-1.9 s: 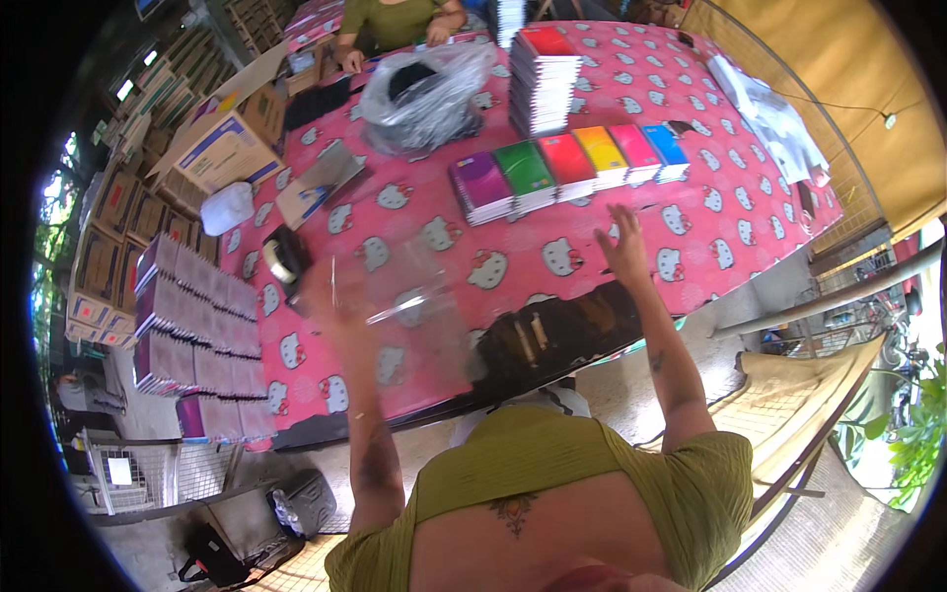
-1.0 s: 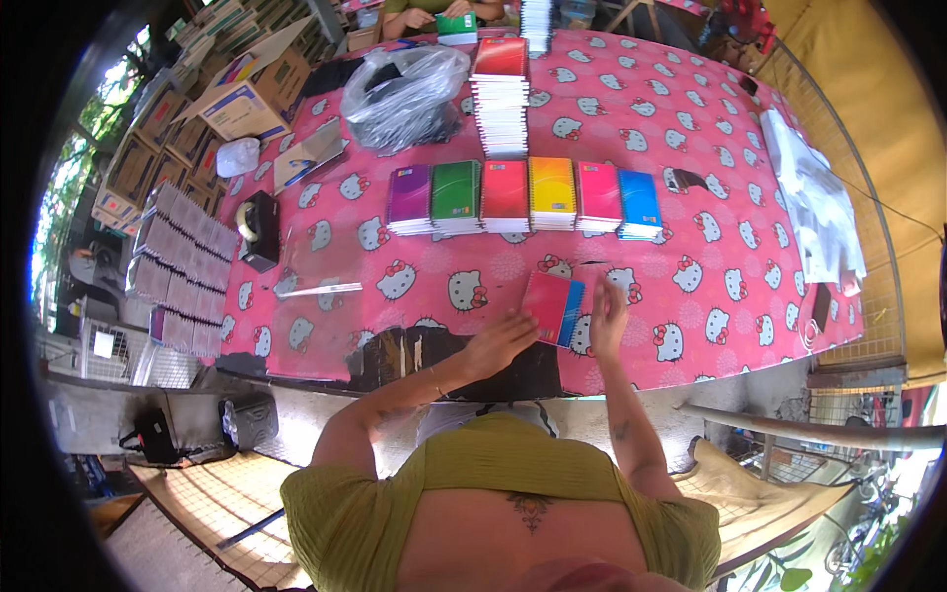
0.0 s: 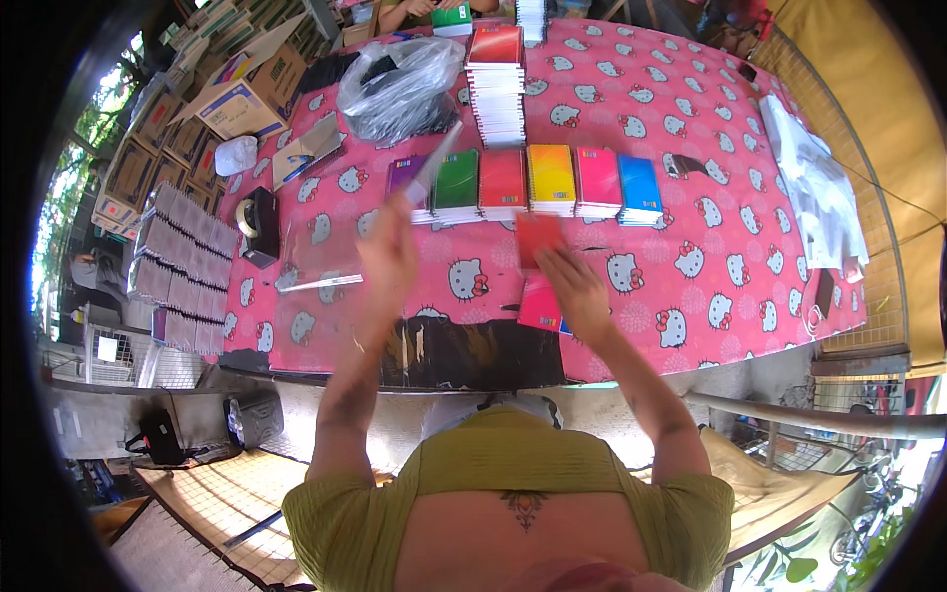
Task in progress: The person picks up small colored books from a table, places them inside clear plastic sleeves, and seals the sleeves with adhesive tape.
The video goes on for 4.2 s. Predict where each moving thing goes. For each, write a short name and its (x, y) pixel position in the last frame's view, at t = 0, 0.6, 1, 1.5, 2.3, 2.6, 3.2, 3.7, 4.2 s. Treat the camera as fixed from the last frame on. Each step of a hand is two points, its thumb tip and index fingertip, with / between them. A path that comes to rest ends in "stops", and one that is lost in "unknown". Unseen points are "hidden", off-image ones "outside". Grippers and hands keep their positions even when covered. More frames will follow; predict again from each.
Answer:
red spiral notebook: (542, 241) (580, 282) (580, 282) hidden hidden hidden hidden hidden hidden
green spiral notebook: (432, 166) (552, 289) (552, 289) (552, 289) (552, 289) hidden hidden hidden hidden
yellow spiral notebook: (550, 173) (556, 172) (563, 162) (569, 297) (582, 264) (582, 264) (577, 260) hidden hidden
red spiral notebook: (502, 178) (502, 178) (502, 178) (502, 178) (565, 298) (574, 304) (574, 296) hidden hidden
green spiral notebook: (457, 181) (457, 181) (457, 181) (457, 181) (523, 293) (548, 300) (546, 295) hidden hidden
purple spiral notebook: (404, 178) (404, 178) (404, 178) (404, 178) (404, 178) (404, 178) (459, 175) (538, 293) (465, 318)
left hand: (401, 215)/(406, 199) (549, 249)/(548, 224) (424, 234)/(416, 211) (552, 295)/(548, 265) (548, 236)/(520, 241) (572, 244)/(561, 238) (456, 188)/(446, 171) (528, 277)/(514, 261) (441, 353)/(440, 326)
right hand: (554, 280)/(542, 252) (564, 157)/(577, 136) (569, 144)/(575, 122) (585, 286)/(601, 262) (603, 293)/(587, 273) (609, 290)/(616, 273) (569, 290)/(595, 273) (552, 271)/(550, 267) (473, 295)/(464, 286)

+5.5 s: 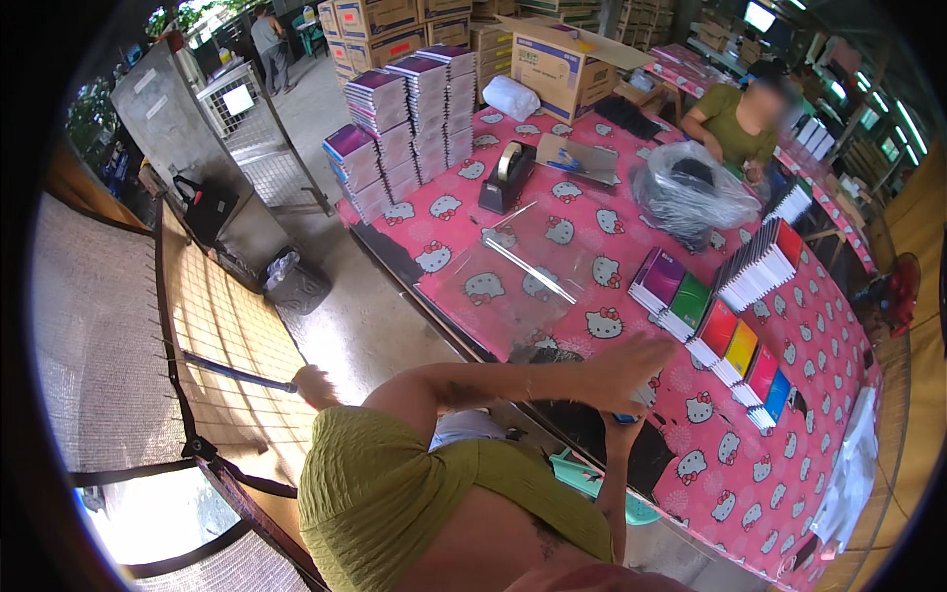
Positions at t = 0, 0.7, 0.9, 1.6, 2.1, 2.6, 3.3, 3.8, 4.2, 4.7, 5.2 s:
blue spiral notebook: (626, 416) (528, 306) (500, 270) (542, 274) (541, 274) (542, 273) (539, 271) (545, 278) (538, 277) stops
clear plastic sleeve: (521, 274) (521, 274) (521, 274) (521, 274) (529, 284) (540, 266) (548, 272) (548, 267) (542, 265) (543, 261) (538, 258)
left hand: (642, 409)/(676, 349) (531, 300)/(512, 275) (502, 252)/(493, 255) (531, 250)/(516, 249) (470, 306)/(468, 300) (518, 241)/(514, 241) (560, 239)/(565, 234) (535, 264)/(542, 261) (525, 269)/(539, 264) (505, 263)/(515, 248) (481, 198)/(486, 198)
right hand: (599, 408)/(638, 390) (576, 336)/(598, 313) (542, 313)/(567, 283) (561, 295)/(568, 297) (524, 350)/(523, 344) (503, 302)/(524, 281) (502, 292)/(520, 271) (502, 295)/(523, 275) (569, 290)/(586, 276) (531, 306)/(548, 280) (527, 303)/(544, 275)

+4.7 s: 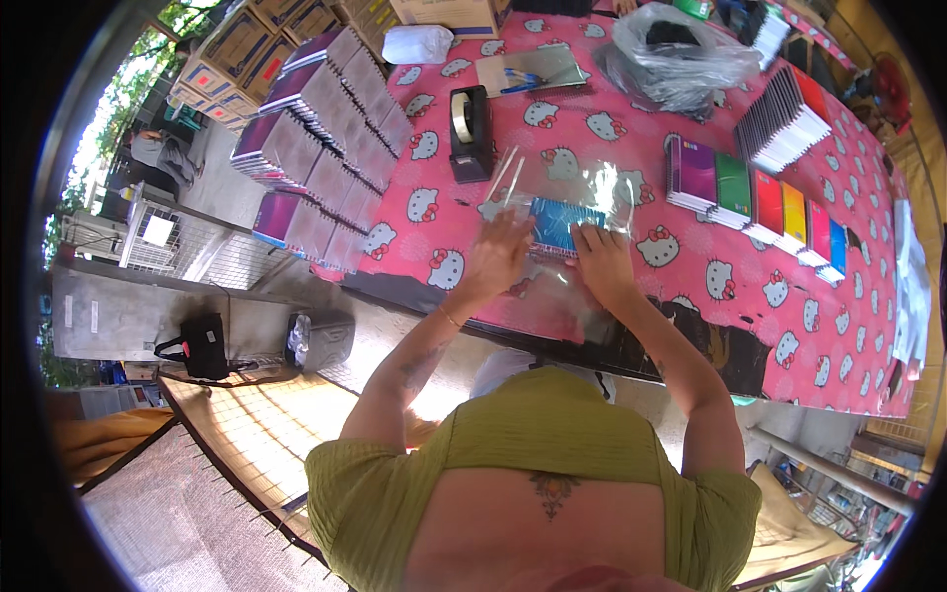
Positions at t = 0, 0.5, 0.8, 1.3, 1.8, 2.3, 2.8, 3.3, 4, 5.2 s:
purple spiral notebook: hidden hidden hidden hidden (561, 242) (566, 251) (550, 259) (559, 240) (566, 248) (570, 249)
clear plastic sleeve: (565, 215) (556, 213) (561, 218) (564, 222) (562, 246) (568, 252) (543, 253) (556, 222) (574, 230) (575, 240)
left hand: (524, 235)/(526, 214) (452, 172)/(456, 169) (485, 189)/(481, 192) (554, 236)/(529, 235) (531, 232)/(532, 223) (463, 151)/(461, 151) (455, 168)/(456, 167) (542, 210)/(559, 193) (590, 214)/(593, 167) (555, 195)/(550, 179)
right hand: (573, 264)/(578, 228) (567, 262)/(572, 226) (568, 265)/(573, 231) (558, 268)/(570, 231) (619, 169)/(593, 199) (591, 244)/(595, 230) (541, 239)/(545, 211) (541, 244)/(549, 213) (575, 263)/(571, 234) (587, 224)/(603, 201)

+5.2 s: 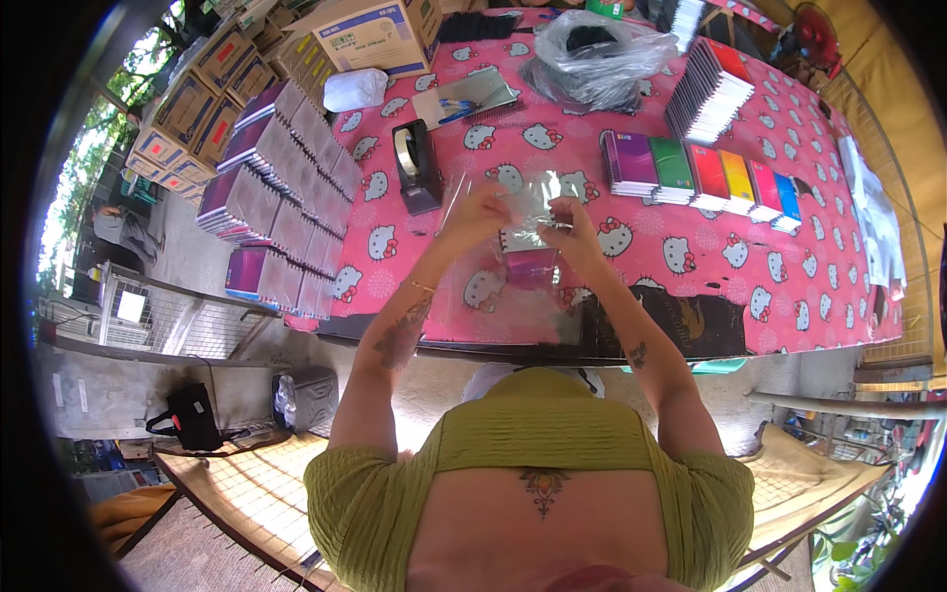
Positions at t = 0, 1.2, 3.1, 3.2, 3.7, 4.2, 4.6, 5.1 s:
purple spiral notebook: (528, 256) (520, 252) (523, 271) (523, 272) (540, 262) stops
left hand: (505, 208)/(498, 195) (521, 214)/(521, 222) (461, 217)/(465, 203) (493, 231)/(503, 216) (534, 234)/(542, 226) (520, 220)/(508, 191) (522, 260)/(525, 234) (530, 230)/(521, 226)
right hand: (539, 230)/(550, 205) (532, 225)/(543, 202) (521, 259)/(522, 233) (517, 262)/(518, 233) (549, 288)/(542, 253) (556, 220)/(556, 203) (540, 261)/(534, 229) (541, 240)/(544, 212)

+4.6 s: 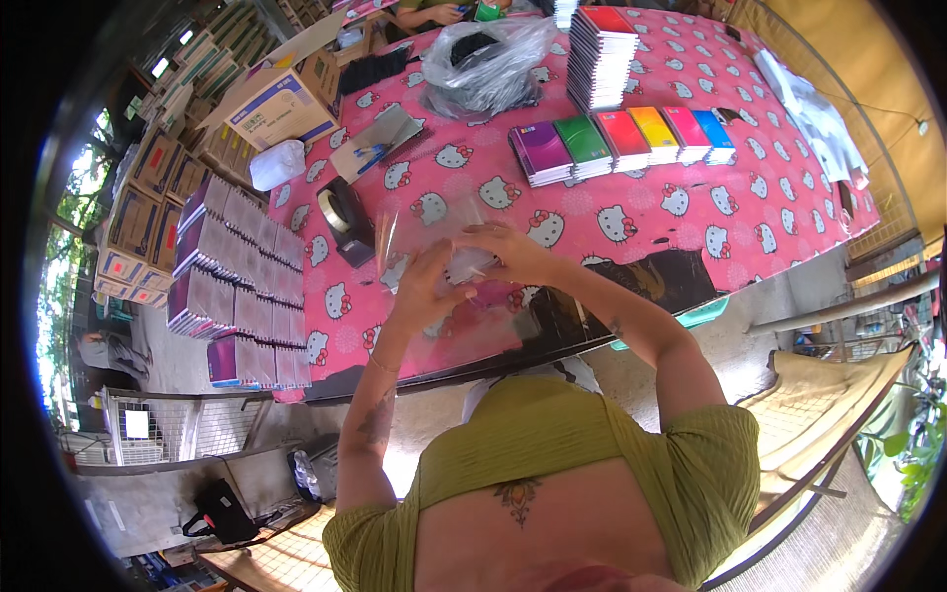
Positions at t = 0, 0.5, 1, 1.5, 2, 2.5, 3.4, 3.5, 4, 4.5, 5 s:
purple spiral notebook: (481, 277) (480, 274) (463, 275) (472, 271) (469, 273) (438, 258) (200, 352) (200, 352) (200, 352) (200, 352) hidden
clear plastic sleeve: (476, 268) (482, 262) (463, 269) (472, 265) (467, 265) (443, 245) (217, 357) (217, 357) (217, 357) (217, 357) hidden
blue spiral notebook: (713, 130) (713, 130) (713, 130) (713, 130) (713, 130) (713, 130) (713, 130) (713, 130) (726, 125) (747, 192) (759, 187)
pink spiral notebook: (684, 127) (684, 127) (684, 127) (684, 127) (684, 127) (684, 127) (684, 127) (684, 127) (684, 127) (712, 114) (711, 173)
left hand: (461, 279)/(455, 254) (461, 248)/(452, 247) (330, 246)/(328, 249) (357, 248)/(354, 249) (459, 245)/(452, 236) (459, 299)/(426, 265) (268, 325)/(249, 327) (399, 277)/(380, 262) (679, 193)/(677, 165) (701, 134)/(710, 117) (659, 174)/(661, 172)
right hand: (478, 274)/(461, 247) (474, 254)/(469, 227) (466, 244)/(463, 227) (476, 245)/(476, 227) (470, 245)/(468, 228) (491, 255)/(475, 232) (524, 269)/(525, 253) (557, 248)/(560, 226) (713, 162)/(718, 137) (729, 212)/(726, 202) (707, 197)/(690, 184)

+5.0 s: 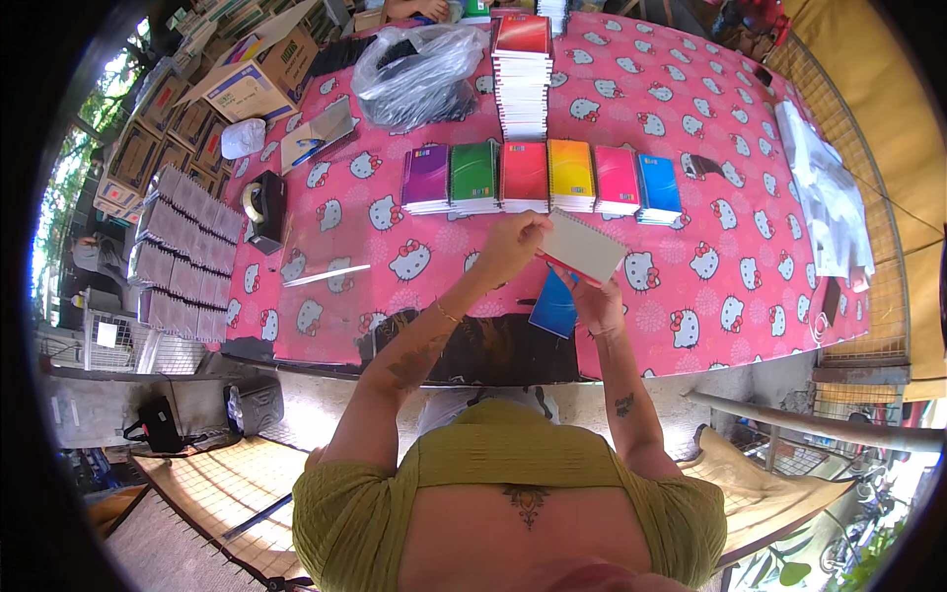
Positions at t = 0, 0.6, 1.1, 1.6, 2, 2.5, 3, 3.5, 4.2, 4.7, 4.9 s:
pink spiral notebook: (582, 249) (519, 284) (576, 283) (488, 329) (488, 329) (488, 329) (488, 329) (488, 329) (488, 329) (488, 329) (485, 336)
red spiral notebook: (524, 170) (524, 170) (524, 170) (524, 170) (550, 270) (555, 301) hidden hidden hidden hidden hidden
green spiral notebook: (473, 172) (473, 172) (473, 172) (471, 169) (487, 196) (516, 319) (516, 319) hidden hidden hidden hidden
pink spiral notebook: (616, 175) (616, 175) (616, 175) (616, 175) (616, 175) (610, 169) (541, 309) (547, 333) (547, 333) hidden hidden
yellow spiral notebook: (571, 167) (571, 167) (571, 167) (571, 167) (571, 167) (566, 164) (516, 261) (492, 347) (492, 347) hidden hidden
red spiral notebook: hidden hidden hidden hidden (517, 172) (517, 172) (517, 172) (504, 178) (545, 308) (548, 326) (543, 330)
green spiral notebook: hidden hidden hidden hidden (468, 173) (468, 173) (468, 173) (464, 172) (522, 291) hidden hidden
purple spiral notebook: (426, 175) (426, 175) (426, 175) (426, 175) (426, 175) (426, 175) (426, 175) (426, 175) (421, 181) (515, 318) (516, 296)
left hand: (540, 230)/(547, 226) (500, 252)/(514, 250) (529, 245)/(537, 255) (479, 206)/(478, 181) (477, 252)/(484, 231) (559, 193)/(563, 178) (490, 295)/(502, 280) (459, 204)/(467, 182) (420, 183)/(391, 188) (523, 291)/(548, 285) (504, 281)/(497, 255)
right hand: (599, 268)/(586, 246) (604, 293)/(606, 281) (589, 308)/(597, 289) (538, 223)/(539, 197) (553, 313)/(544, 290) (595, 202)/(600, 174) (577, 285)/(567, 278) (526, 201)/(522, 184) (551, 297)/(576, 279) (566, 280)/(566, 275) (544, 283)/(550, 280)

